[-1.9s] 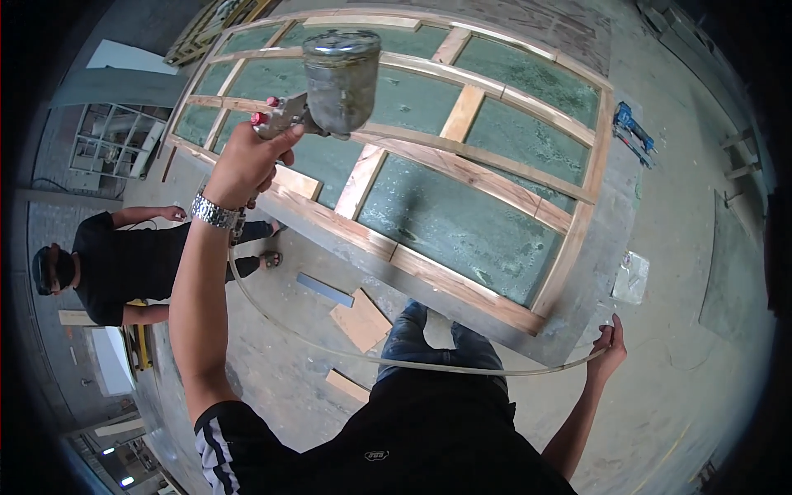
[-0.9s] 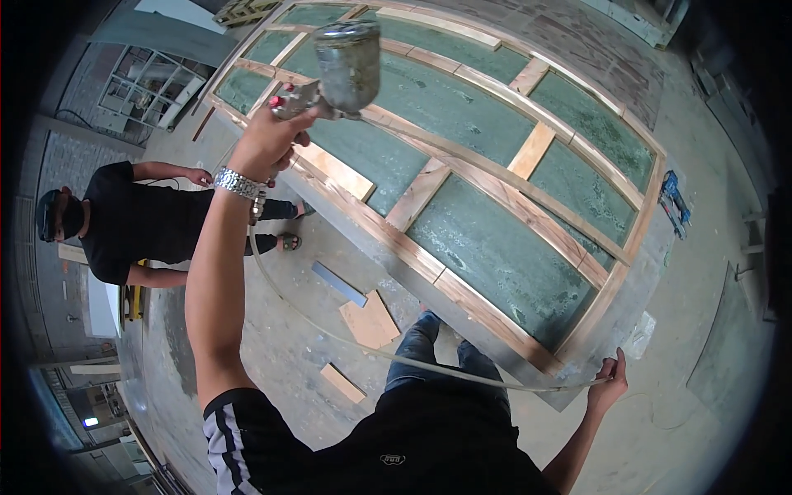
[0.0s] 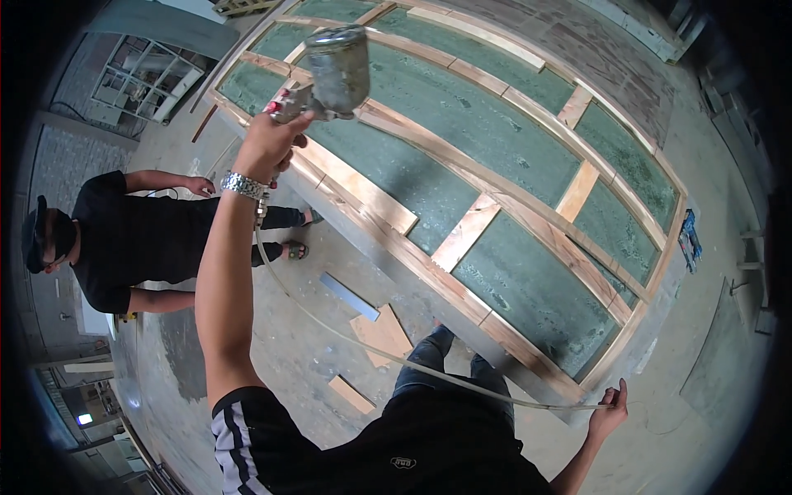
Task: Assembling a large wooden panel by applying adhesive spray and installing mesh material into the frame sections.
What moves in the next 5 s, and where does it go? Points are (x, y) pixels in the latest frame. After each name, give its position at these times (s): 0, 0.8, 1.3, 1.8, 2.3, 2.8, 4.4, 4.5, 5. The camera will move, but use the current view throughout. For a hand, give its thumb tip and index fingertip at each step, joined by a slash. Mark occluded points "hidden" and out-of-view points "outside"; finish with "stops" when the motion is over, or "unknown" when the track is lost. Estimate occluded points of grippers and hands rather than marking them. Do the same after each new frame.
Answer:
metal spray gun with cup: (325, 87) (443, 123) (669, 279) (630, 366) (614, 376) (611, 379) (625, 369) stops
translucent air hose: (406, 363) (407, 405) (476, 410) hidden hidden hidden hidden hidden hidden
brown honeycomb paper mesh strip: (445, 155) (445, 155) (445, 155) (445, 155) (445, 155) (445, 155) (474, 197) (477, 197) (501, 186)
left hand: (312, 113)/(300, 128) (425, 159)/(412, 167) (653, 301)/(634, 309) (612, 381)/(611, 362) (587, 396)/(590, 372) (579, 410)/(588, 389) (424, 159)/(433, 149) (428, 158)/(436, 148) (427, 121)/(436, 114)
right hand: (613, 392)/(623, 380) (607, 411)/(617, 400) (553, 491)/(559, 489) (575, 453)/(589, 446) (565, 403)/(578, 399) (569, 403)/(579, 400) (604, 278)/(608, 265) (606, 280)/(610, 265) (637, 275)/(640, 258)

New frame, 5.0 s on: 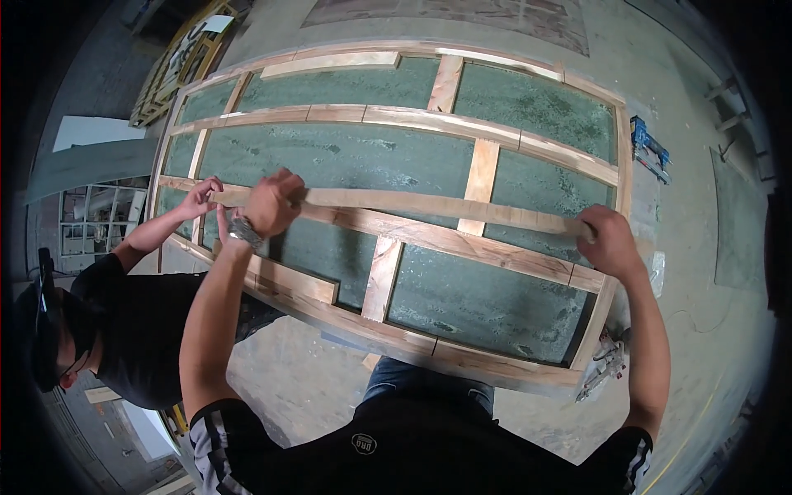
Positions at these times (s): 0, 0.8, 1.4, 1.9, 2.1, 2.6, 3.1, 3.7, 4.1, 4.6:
brown honeycomb paper mesh strip: (415, 202) (320, 165) (326, 193) (298, 183) (280, 188) (294, 192) (302, 195) (317, 198) (320, 195) (322, 191)
left hand: (294, 203)/(297, 192) (239, 159)/(248, 155) (244, 179)/(250, 172) (240, 183)/(242, 182) (236, 187)/(245, 185) (236, 181)/(243, 179) (253, 184)/(255, 173) (302, 199)/(303, 194) (301, 195)/(302, 190) (299, 193)/(300, 187)
right hand: (585, 243)/(581, 222) (443, 202)/(451, 190) (415, 215)/(422, 212) (393, 216)/(399, 211) (395, 218)/(399, 208) (393, 221)/(394, 210) (389, 220)/(390, 208) (385, 214)/(387, 209) (381, 211)/(385, 203) (382, 203)/(384, 197)

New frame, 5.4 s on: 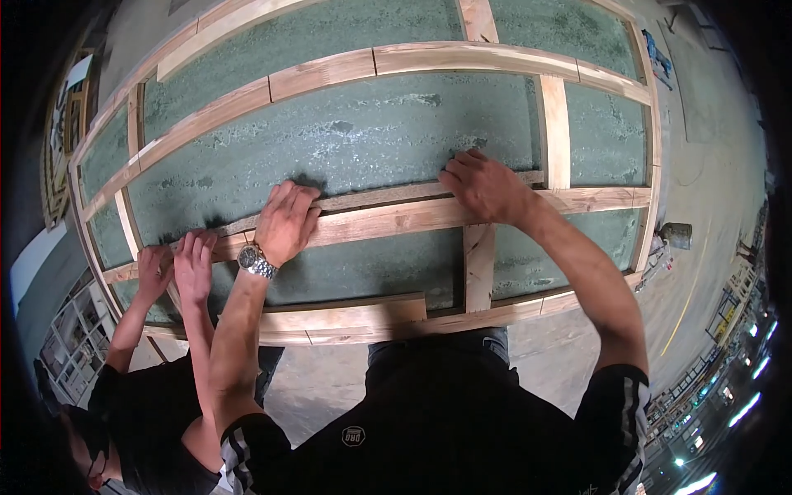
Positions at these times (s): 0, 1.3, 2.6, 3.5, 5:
brown honeycomb paper mesh strip: (350, 199) (348, 204) (382, 200) (311, 215) (326, 209)
left hand: (314, 212)/(312, 204) (320, 219)/(320, 210) (496, 196)/(501, 178) (470, 191)/(458, 169) (402, 187)/(397, 181)
right hand: (457, 191)/(453, 181) (464, 196)/(461, 188) (533, 198)/(530, 179) (531, 193)/(527, 169) (486, 180)/(490, 175)

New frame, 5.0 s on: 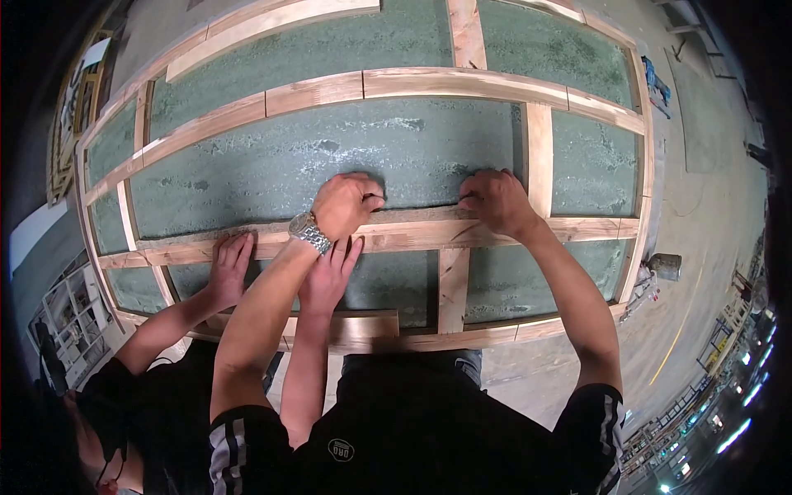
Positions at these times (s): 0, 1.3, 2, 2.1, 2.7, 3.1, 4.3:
brown honeycomb paper mesh strip: (309, 223) (309, 224) (310, 221) (307, 221) (310, 226) (310, 225) (292, 229)
left hand: (383, 207)/(379, 200) (383, 219)/(377, 217) (378, 208)/(376, 203) (377, 204)/(376, 190) (334, 211)/(332, 204) (292, 234)/(288, 219) (275, 231)/(272, 214)
right hand: (466, 204)/(471, 199) (462, 220)/(469, 215) (462, 202)/(465, 197) (463, 199)/(467, 194) (459, 211)/(450, 179) (456, 216)/(460, 203) (406, 217)/(405, 190)

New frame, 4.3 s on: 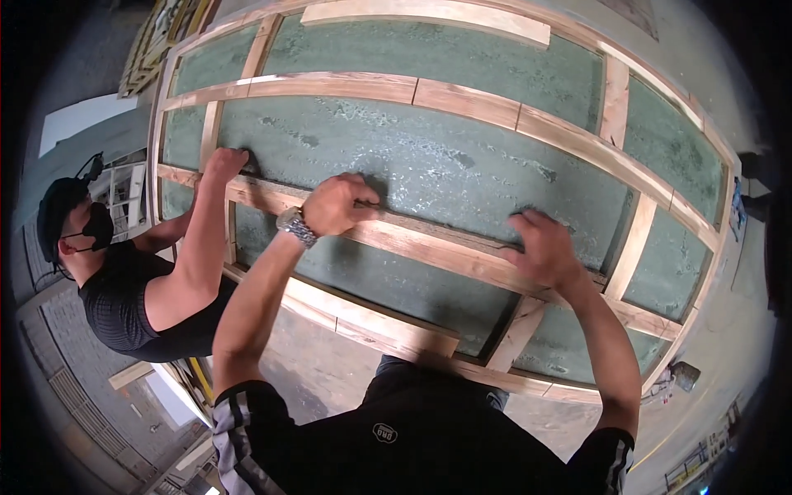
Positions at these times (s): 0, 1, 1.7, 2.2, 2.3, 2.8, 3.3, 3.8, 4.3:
brown honeycomb paper mesh strip: (396, 222) (410, 227) (406, 222) (409, 217) (410, 213) (409, 215) (410, 216) (408, 207) (417, 200)
left hand: (377, 217)/(379, 198) (379, 220)/(372, 210) (389, 216)/(391, 210) (384, 222)/(388, 215) (386, 216)/(390, 208) (388, 219)/(388, 211) (396, 217)/(402, 199) (407, 182)/(409, 174) (406, 166)/(406, 159)
right hand: (507, 254)/(514, 229) (472, 245)/(473, 234) (489, 251)/(491, 243) (490, 259)/(493, 247) (489, 255)/(492, 244) (476, 250)/(485, 228) (482, 237)/(484, 215) (502, 229)/(508, 212) (520, 217)/(528, 210)

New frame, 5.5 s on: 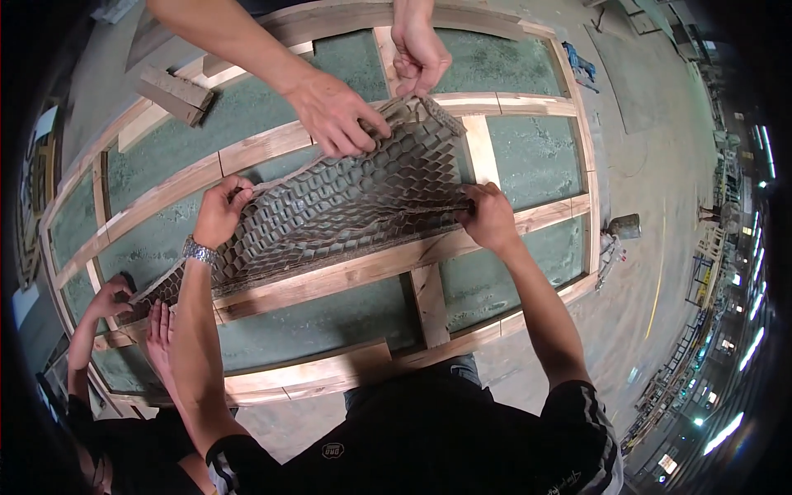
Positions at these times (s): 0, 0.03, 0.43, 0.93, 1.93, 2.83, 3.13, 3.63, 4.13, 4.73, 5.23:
brown honeycomb paper mesh strip: (324, 217) (324, 214) (315, 208) (308, 206) (296, 219) (291, 220) (295, 215) (291, 219) (294, 221) (298, 229) (300, 227)
left hand: (248, 191)/(246, 191) (248, 193)/(247, 192) (242, 180)/(242, 179) (250, 163)/(249, 161) (236, 161)/(240, 155) (237, 181)/(235, 180) (233, 177)/(231, 176) (239, 181)/(237, 175) (241, 190)/(240, 185) (333, 172)/(329, 155) (349, 167)/(349, 152)
right hand: (463, 208)/(468, 188) (462, 207)/(466, 187) (465, 212)/(462, 203) (462, 205)/(465, 197) (441, 189)/(439, 167) (435, 161)/(439, 151) (437, 174)/(464, 150) (404, 175)/(413, 145) (415, 158)/(418, 133) (420, 159)/(423, 132) (429, 152)/(431, 128)

